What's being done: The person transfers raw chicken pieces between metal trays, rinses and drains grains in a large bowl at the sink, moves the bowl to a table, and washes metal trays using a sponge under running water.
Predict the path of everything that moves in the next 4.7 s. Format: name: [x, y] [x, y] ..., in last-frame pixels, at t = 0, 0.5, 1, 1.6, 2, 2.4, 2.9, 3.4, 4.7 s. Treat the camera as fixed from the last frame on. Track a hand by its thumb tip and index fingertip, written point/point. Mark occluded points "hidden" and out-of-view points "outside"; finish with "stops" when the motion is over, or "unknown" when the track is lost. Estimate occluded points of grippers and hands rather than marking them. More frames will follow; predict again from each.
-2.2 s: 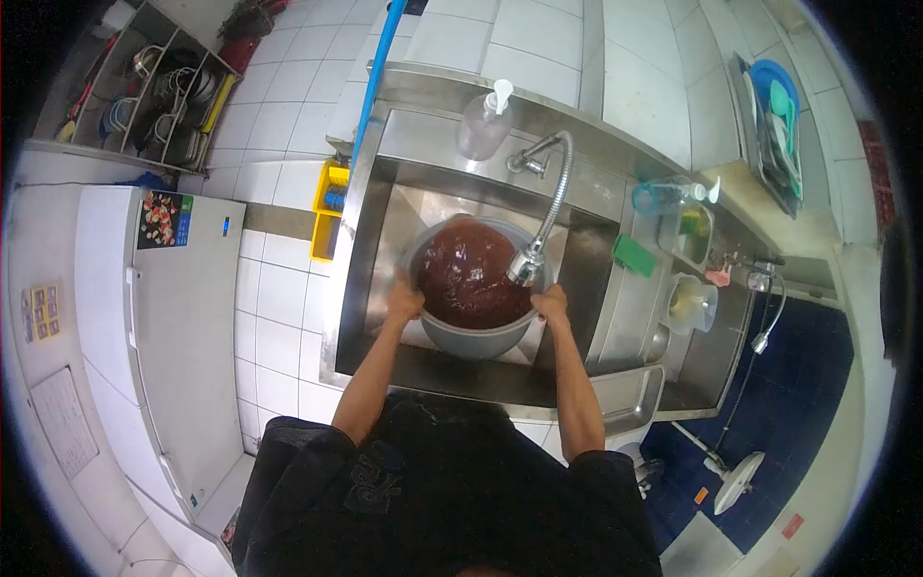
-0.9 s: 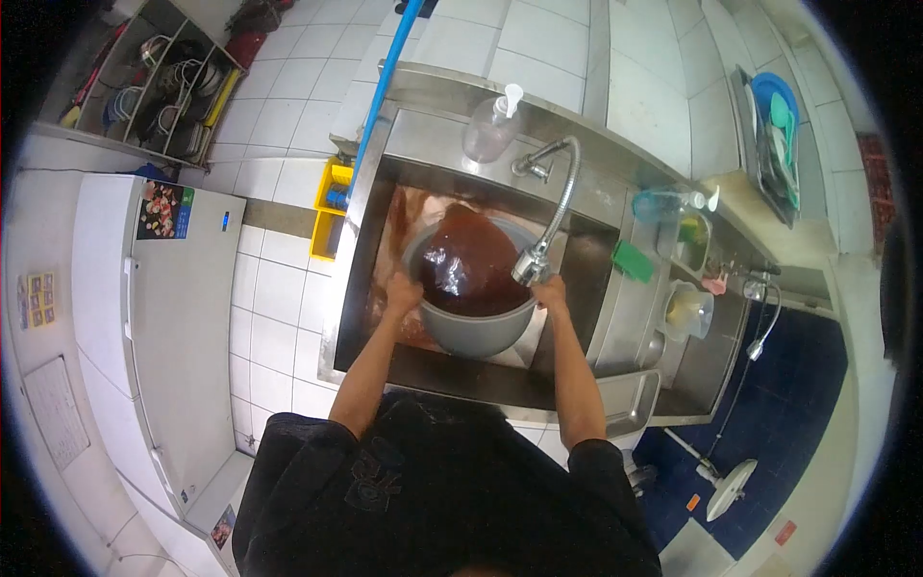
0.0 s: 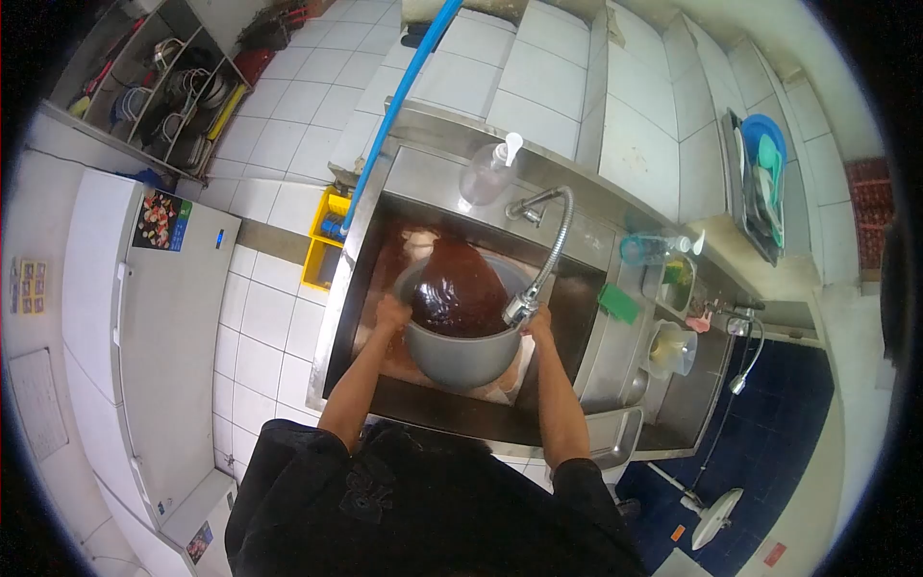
right hand: [519, 308]/[526, 306] [522, 296]/[531, 292] [520, 284]/[525, 290] [515, 291]/[523, 289] [511, 289]/[517, 290] [514, 288]/[521, 291] [513, 286]/[520, 289] [510, 285]/[517, 292] [503, 274]/[508, 286]

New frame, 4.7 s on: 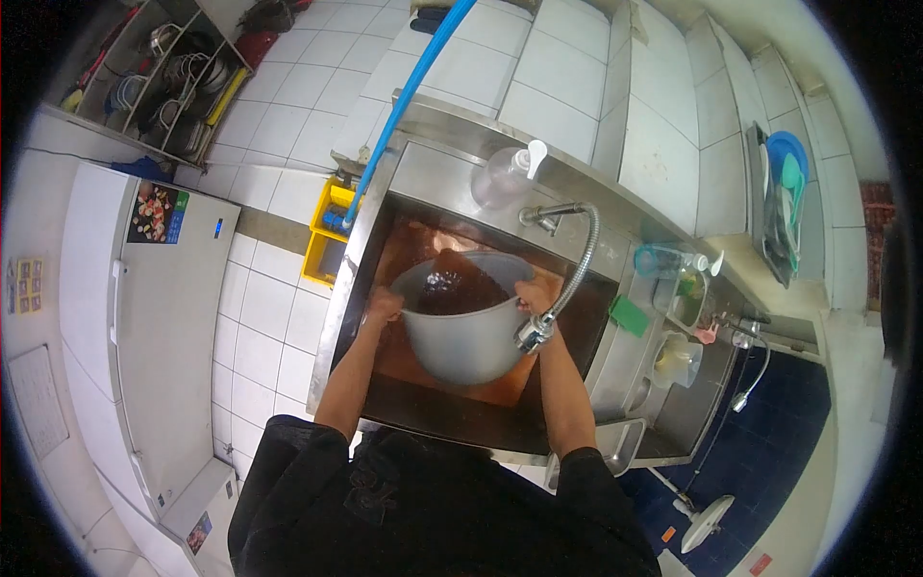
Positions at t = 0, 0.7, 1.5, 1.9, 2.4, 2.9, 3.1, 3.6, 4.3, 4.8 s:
large gray bowl of grains: [461, 316] [476, 338] [524, 506] [480, 523] [456, 532] outside outside outside outside hidden
shallow metal tray: [617, 449] [617, 449] [617, 449] [617, 449] [617, 449] [617, 449] [617, 449] [617, 449] [617, 449] [599, 457]
left hand: [399, 299]/[396, 307] [408, 330]/[397, 319] [387, 453]/[387, 436] [372, 447]/[369, 424] [422, 502]/[417, 470] outside outside outside [361, 454]/[357, 451] [437, 468]/[441, 462]
right hand: [514, 283]/[519, 295] [529, 352]/[533, 348] [549, 497]/[561, 482] [494, 536]/[509, 525] [472, 555]/[485, 548] outside outside outside [482, 574]/[481, 568] [582, 468]/[582, 461]

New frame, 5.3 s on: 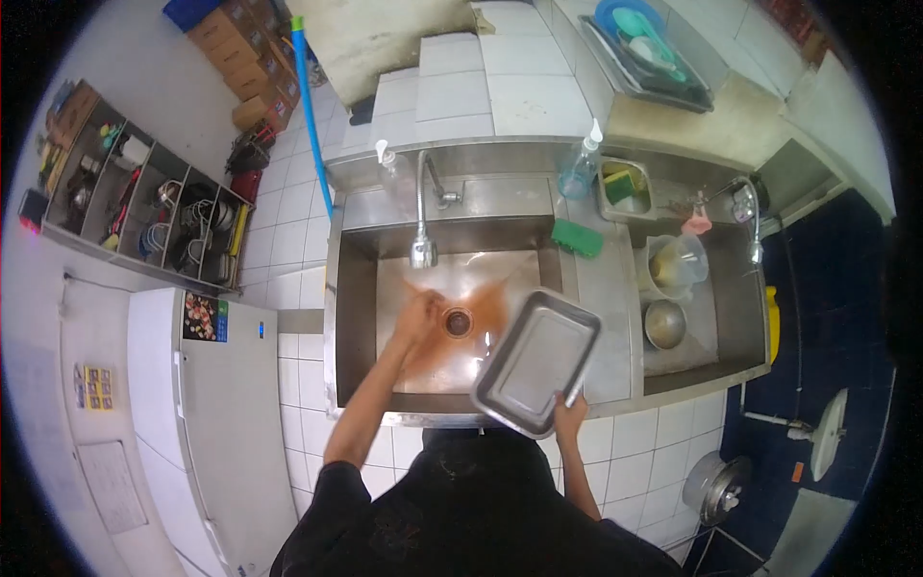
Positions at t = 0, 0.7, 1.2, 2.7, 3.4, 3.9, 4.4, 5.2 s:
shallow metal tray: [537, 362] [460, 340] [459, 292] stops
small deep metal pan: [625, 188] [625, 188] [625, 188] [465, 297] [465, 333] [466, 319] [476, 311] [503, 310]
yellow-green sponge: [620, 185] [620, 185] [620, 185] [620, 185] [461, 341] hidden hidden hidden
left hand: [430, 303]/[433, 300] [464, 185]/[463, 175] [431, 279]/[445, 285] [443, 269]/[443, 270] [464, 302]/[462, 319] [477, 348]/[479, 347] [451, 325]/[457, 327] [463, 325]/[465, 325]
right hand: [559, 394]/[565, 391] [476, 354]/[479, 346] [555, 268]/[549, 275] [481, 318]/[484, 310] [481, 340]/[484, 333] [471, 330]/[475, 327] [479, 351]/[479, 346] [508, 345]/[512, 343]

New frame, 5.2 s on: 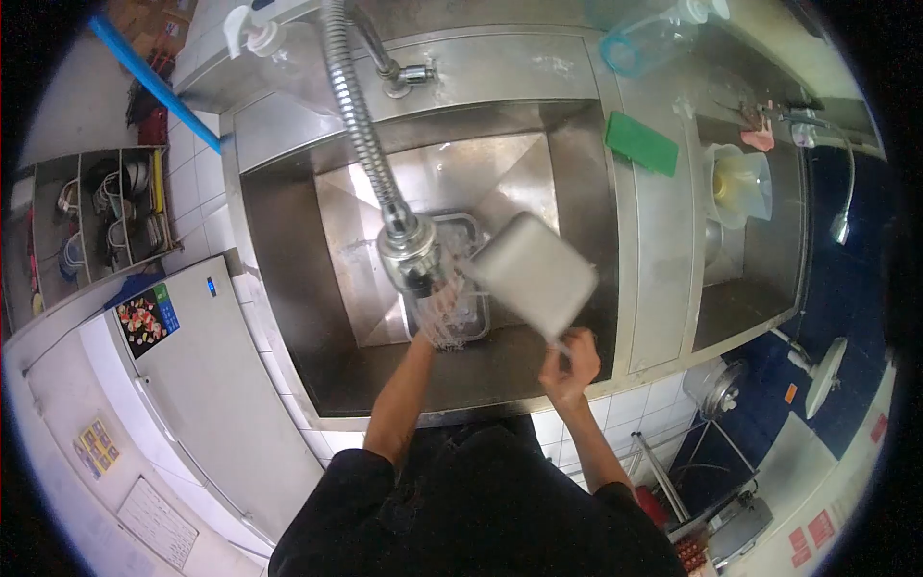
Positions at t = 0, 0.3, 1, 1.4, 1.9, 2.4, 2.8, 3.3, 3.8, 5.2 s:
shallow metal tray: [448, 274] [448, 274] [448, 274] [447, 264] [443, 246] [456, 258] [471, 261] [466, 273] [468, 271] [456, 288]
small deep metal pan: [531, 276] [672, 287] [682, 288] stops
yellow-green sponge: hidden [442, 275] [435, 266] [482, 307] [467, 254] [467, 185] [435, 213] [435, 267] [451, 326] [470, 263]
left hand: [456, 271]/[457, 265] [448, 290]/[445, 270] [442, 282]/[438, 262] [480, 292]/[476, 284] [480, 254]/[473, 244] [479, 183]/[477, 171] [447, 225]/[447, 207] [445, 275]/[445, 263] [443, 330]/[440, 322] [478, 281]/[478, 271]
right hand: [547, 343]/[556, 343] [690, 340]/[703, 324] [524, 317]/[526, 315] [485, 248]/[485, 253] [489, 225]/[472, 243] [477, 252]/[487, 257] [493, 274]/[502, 291] [488, 286]/[498, 300] [496, 271]/[501, 291] [493, 280]/[492, 301]

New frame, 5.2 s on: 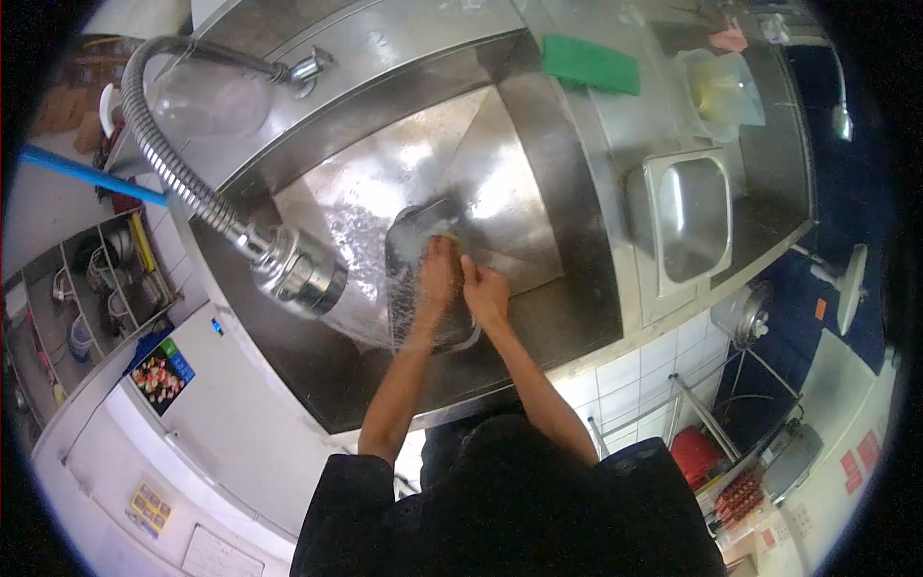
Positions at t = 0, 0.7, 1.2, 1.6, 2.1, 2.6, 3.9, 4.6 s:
shallow metal tray: [430, 274] [440, 257] [436, 257] [433, 259] [427, 264] [441, 253] [447, 240] [419, 259]
yellow-green sponge: [444, 242] [430, 228] [421, 218] [417, 223] hidden hidden [431, 264] [353, 218]
left hand: [454, 260]/[451, 249] [464, 278]/[463, 261] [440, 243]/[434, 236] [429, 231]/[434, 228] [451, 265]/[448, 254] [414, 258]/[440, 254] [443, 281]/[442, 256] [364, 220]/[368, 207]
right hand: [465, 257]/[474, 278] [471, 247]/[471, 270] [448, 258]/[463, 275] [448, 274]/[463, 292] [444, 274]/[455, 290] [437, 293]/[450, 291] [515, 227]/[480, 252] [480, 241]/[479, 260]

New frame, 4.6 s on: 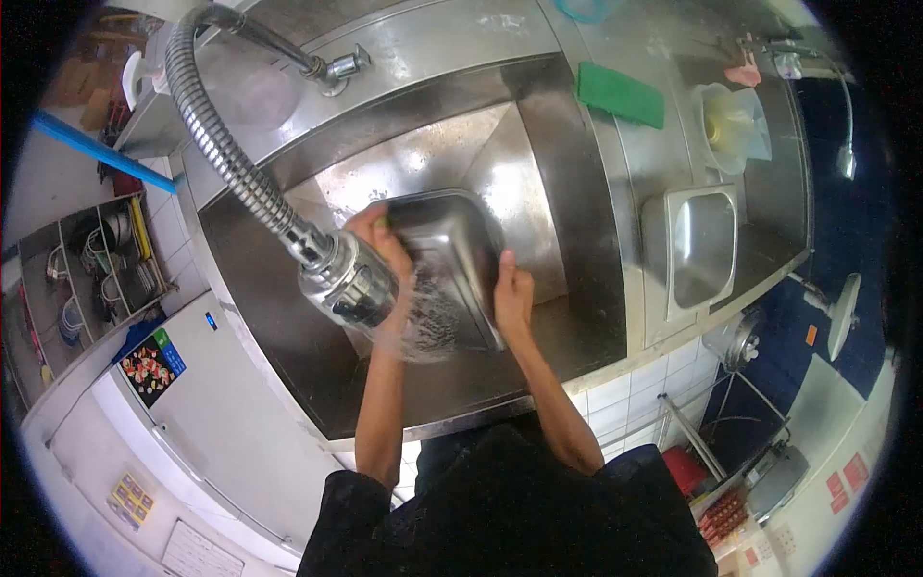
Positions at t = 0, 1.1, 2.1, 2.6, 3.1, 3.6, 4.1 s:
shallow metal tray: [440, 271] [445, 253] [461, 280] [439, 265] [444, 249] stops
yellow-green sponge: [381, 226] [444, 243] [417, 256] [405, 263] hidden hidden hidden
left hand: [393, 229]/[396, 217] [458, 263]/[453, 226] [361, 215]/[387, 238] [409, 244]/[417, 254] [404, 261]/[423, 274] [384, 240]/[404, 253] [390, 287]/[415, 308]
right hand: [498, 257]/[494, 276] [475, 231]/[468, 244] [511, 255]/[491, 251] [477, 277]/[475, 246] [435, 252]/[415, 254] [486, 305]/[455, 305] [679, 273]/[654, 260]

